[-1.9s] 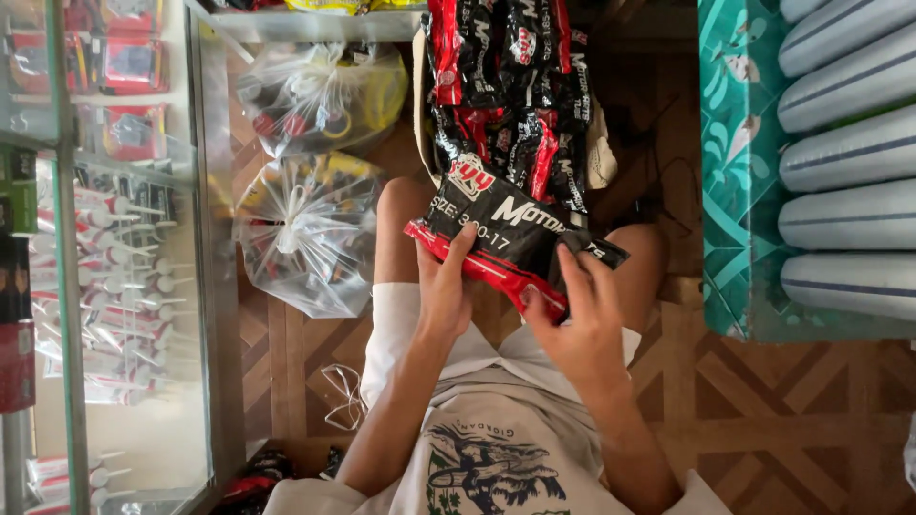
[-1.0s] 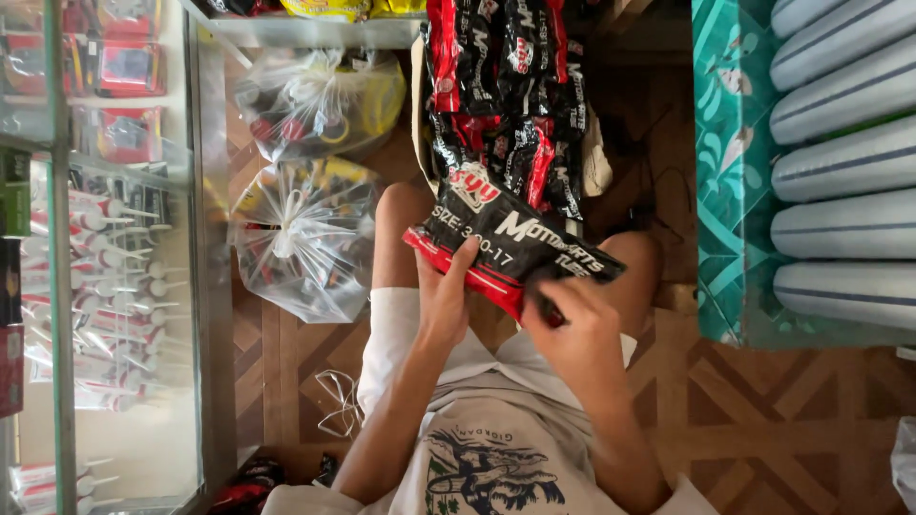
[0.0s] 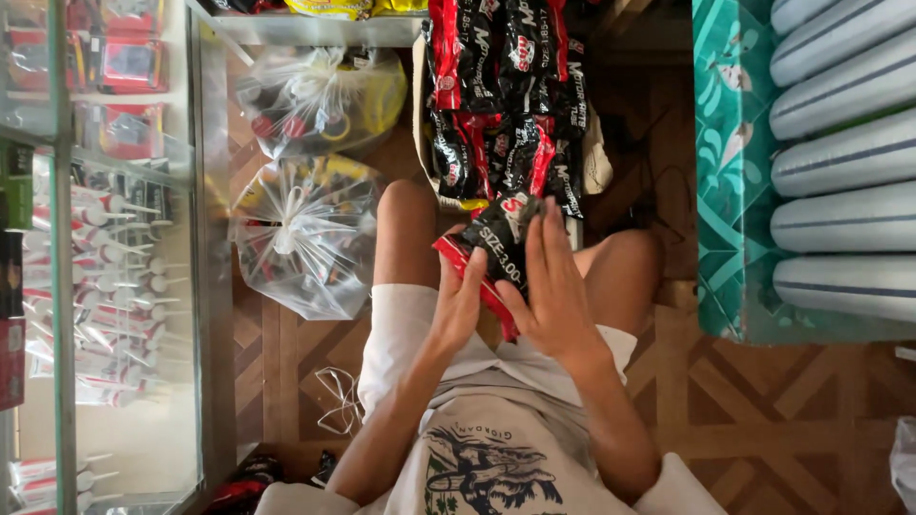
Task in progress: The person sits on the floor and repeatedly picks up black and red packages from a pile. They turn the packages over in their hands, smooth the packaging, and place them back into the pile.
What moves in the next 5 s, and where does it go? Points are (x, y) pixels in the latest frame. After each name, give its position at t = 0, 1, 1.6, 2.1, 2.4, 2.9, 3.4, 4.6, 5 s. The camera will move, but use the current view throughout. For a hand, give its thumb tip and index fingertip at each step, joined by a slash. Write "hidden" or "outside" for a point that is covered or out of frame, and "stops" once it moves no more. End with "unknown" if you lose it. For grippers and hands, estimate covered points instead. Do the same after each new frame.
black and red tube package, size 3.00-17: (504, 255) (509, 275) (499, 294) (494, 263) (523, 232) (526, 295) (525, 280) (492, 229) (480, 243)
small dark grey cloth: (535, 215) (478, 258) (542, 283) (590, 302) (610, 273) (574, 242) (527, 200) (555, 250) (553, 233)
left hand: (474, 252)/(467, 228) (442, 246)/(480, 259) (457, 229)/(494, 231) (434, 215)/(468, 207) (451, 222)/(477, 209) (393, 288)/(479, 270) (485, 326)/(499, 266) (462, 271)/(470, 240) (459, 273)/(482, 269)
right hand: (496, 288)/(523, 225) (452, 345)/(475, 271) (529, 291)/(525, 222) (588, 320)/(591, 293) (592, 278)/(620, 257) (595, 248)/(594, 216) (516, 267)/(529, 225) (560, 264)/(566, 241) (520, 264)/(529, 211)

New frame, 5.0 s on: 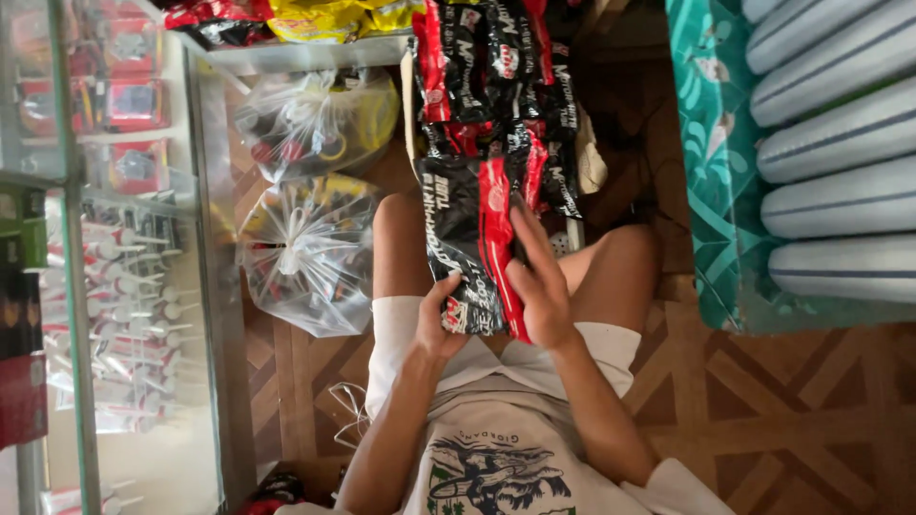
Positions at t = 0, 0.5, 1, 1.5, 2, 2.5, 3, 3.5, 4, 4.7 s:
black and red tube package, size 3.00-17: (475, 246) (485, 244) (440, 218) (518, 234) (471, 231) (460, 230) (468, 272) (470, 285) (465, 273) (462, 250)
small dark grey cloth: (543, 232) (535, 206) (504, 287) hidden hidden hidden (525, 191) (510, 229) (510, 219) (532, 260)
left hand: (456, 277)/(478, 271) (453, 266)/(474, 262) (426, 245)/(448, 233) (467, 268)/(477, 240) (474, 249)/(470, 215) (435, 255)/(464, 240) (449, 277)/(478, 278) (453, 284)/(481, 288) (441, 267)/(474, 270) (425, 252)/(467, 235)
right hand: (511, 265)/(517, 212) (509, 295)/(528, 209) (504, 318)/(508, 274) (530, 289)/(524, 248) (511, 327)/(520, 245) (440, 329)/(462, 240) (498, 274)/(531, 192) (506, 258)/(505, 213) (524, 253)/(508, 224) (522, 251)/(526, 241)

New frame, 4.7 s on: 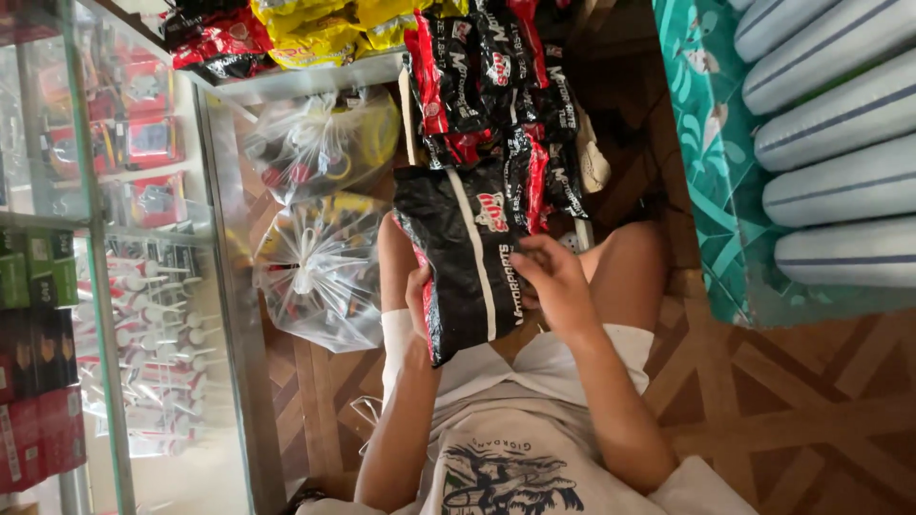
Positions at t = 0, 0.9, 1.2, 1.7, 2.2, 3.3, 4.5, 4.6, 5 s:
black and red tube package, size 3.00-17: (462, 260) (448, 248) (412, 250) (409, 262) (388, 244) (504, 254) (452, 47) (452, 51) (442, 68)
small dark grey cloth: (531, 265) (498, 235) (468, 265) (490, 285) (496, 322) (568, 256) hidden hidden (496, 56)
left hand: (425, 265)/(467, 245) (423, 261)/(453, 248) (385, 255)/(414, 233) (384, 273)/(417, 232) (425, 280)/(415, 258) (495, 285)/(484, 257) (444, 178)/(446, 171) (448, 179)/(449, 170) (453, 194)/(448, 184)
right hand: (520, 257)/(523, 247) (451, 331)/(464, 263) (444, 363)/(446, 299) (478, 313)/(486, 267) (518, 329)/(513, 327) (546, 269)/(540, 256) (467, 49)/(476, 60) (464, 48)/(477, 58) (488, 46)/(488, 71)

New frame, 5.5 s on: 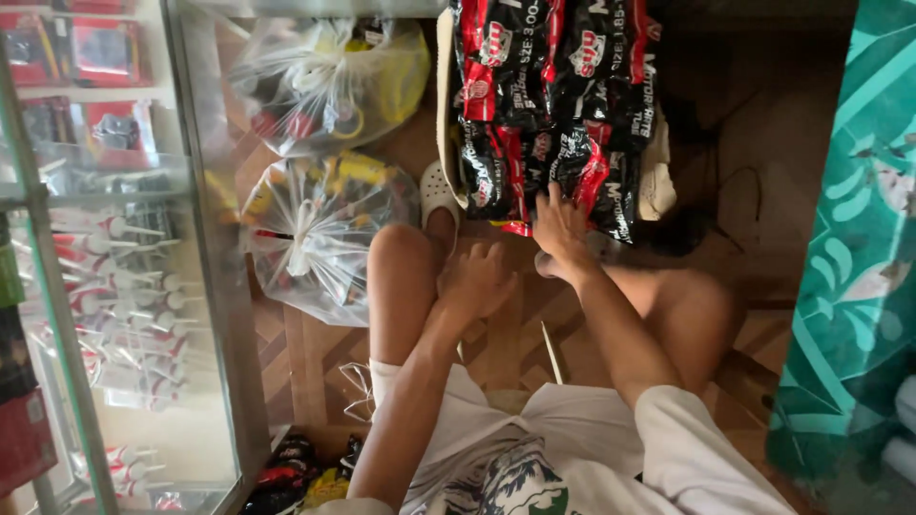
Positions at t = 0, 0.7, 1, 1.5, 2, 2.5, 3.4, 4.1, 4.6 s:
black and red tube package, size 1.85-17: (538, 169) (538, 169) (538, 169) (538, 169) (538, 169) (533, 169) (573, 222) (540, 360) (537, 367)
black and red tube package, size 2.00-17: (598, 179) (598, 179) (585, 176) (624, 171) (621, 168) (635, 170) stops
small dark grey cloth: hidden hidden hidden hidden hidden hidden hidden (676, 364) (609, 357)
left hand: (514, 277)/(497, 250) (513, 281)/(500, 250) (514, 282)/(506, 256) (512, 284)/(506, 257) (512, 285)/(504, 255) (511, 285)/(503, 261) (525, 273)/(502, 254) (533, 366)/(536, 327) (536, 392)/(526, 316)
right hand: (539, 215)/(541, 197) (536, 220)/(534, 209) (557, 232)/(541, 218) (634, 224)/(632, 207) (627, 198)/(621, 189) (512, 192)/(550, 177) (550, 226)/(585, 214) (695, 353)/(691, 332) (554, 416)/(581, 366)

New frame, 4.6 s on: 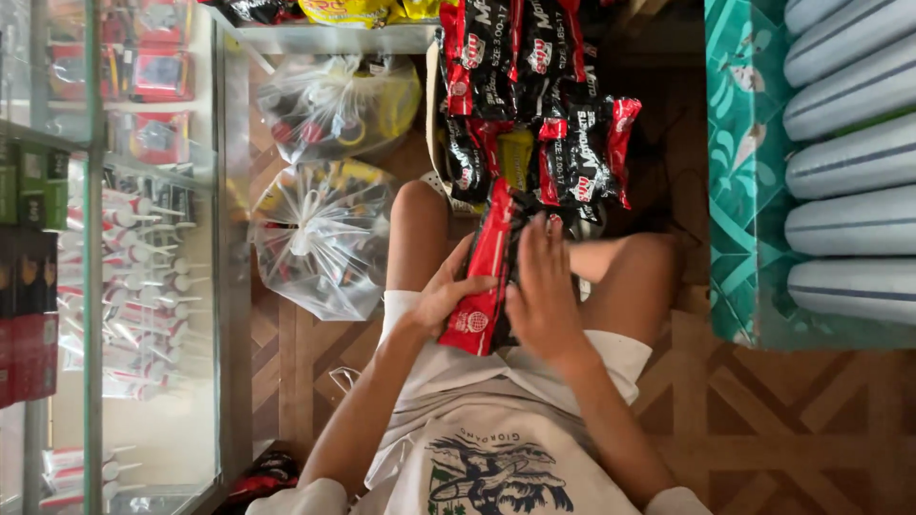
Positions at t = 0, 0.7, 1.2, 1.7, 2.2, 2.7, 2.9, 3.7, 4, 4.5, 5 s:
black and red tube package, size 1.85-17: (498, 272) (485, 238) (490, 242) (483, 247) (484, 245) (483, 235) (477, 228) (459, 222) (460, 226) (468, 223) (474, 231)
small dark grey cloth: (544, 222) (493, 255) (500, 247) (511, 247) (518, 211) (517, 230) (517, 237) (516, 260) (526, 258) (502, 237) (497, 241)
left hand: (495, 280)/(488, 232) (463, 249)/(466, 206) (471, 254)/(469, 210) (470, 253)/(473, 209) (479, 255)/(480, 211) (461, 249)/(475, 212) (431, 231)/(430, 193) (430, 232)/(413, 180) (439, 234)/(432, 194) (446, 242)/(442, 199) (453, 249)/(455, 201)
right hand: (506, 284)/(523, 230) (485, 269)/(492, 234) (498, 249)/(500, 228) (503, 242)/(504, 228) (501, 214)/(508, 200) (477, 251)/(469, 228) (460, 300)/(447, 277) (514, 265)/(521, 243) (529, 263)/(535, 240) (513, 248)/(506, 210) (499, 237)/(503, 196)

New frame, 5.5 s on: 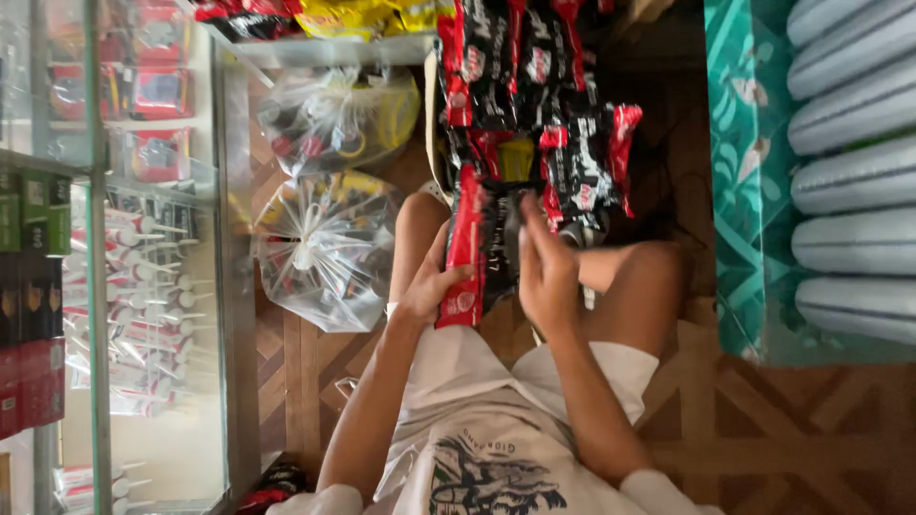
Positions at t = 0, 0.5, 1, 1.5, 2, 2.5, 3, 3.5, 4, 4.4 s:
black and red tube package, size 1.85-17: (481, 243) (481, 265) (471, 267) (470, 236) (459, 238) (536, 221) (501, 259) (472, 238) (437, 236) (415, 235)
small dark grey cloth: (518, 222) (484, 212) (483, 216) (496, 226) (552, 245) (553, 262) (526, 200) (464, 274) (518, 244) (459, 281)
left hand: (474, 272)/(461, 219) (491, 282)/(479, 222) (465, 271)/(471, 222) (451, 250)/(440, 210) (433, 244)/(435, 209) (539, 265)/(484, 191) (488, 252)/(504, 219) (432, 221)/(454, 209) (410, 222)/(430, 208) (395, 232)/(447, 200)
right hand: (517, 237)/(521, 203) (493, 223)/(494, 211) (471, 254)/(466, 224) (457, 287)/(480, 236) (549, 254)/(540, 239) (515, 265)/(526, 250) (496, 290)/(517, 212) (443, 362)/(455, 289) (503, 311)/(513, 255) (433, 350)/(458, 289)

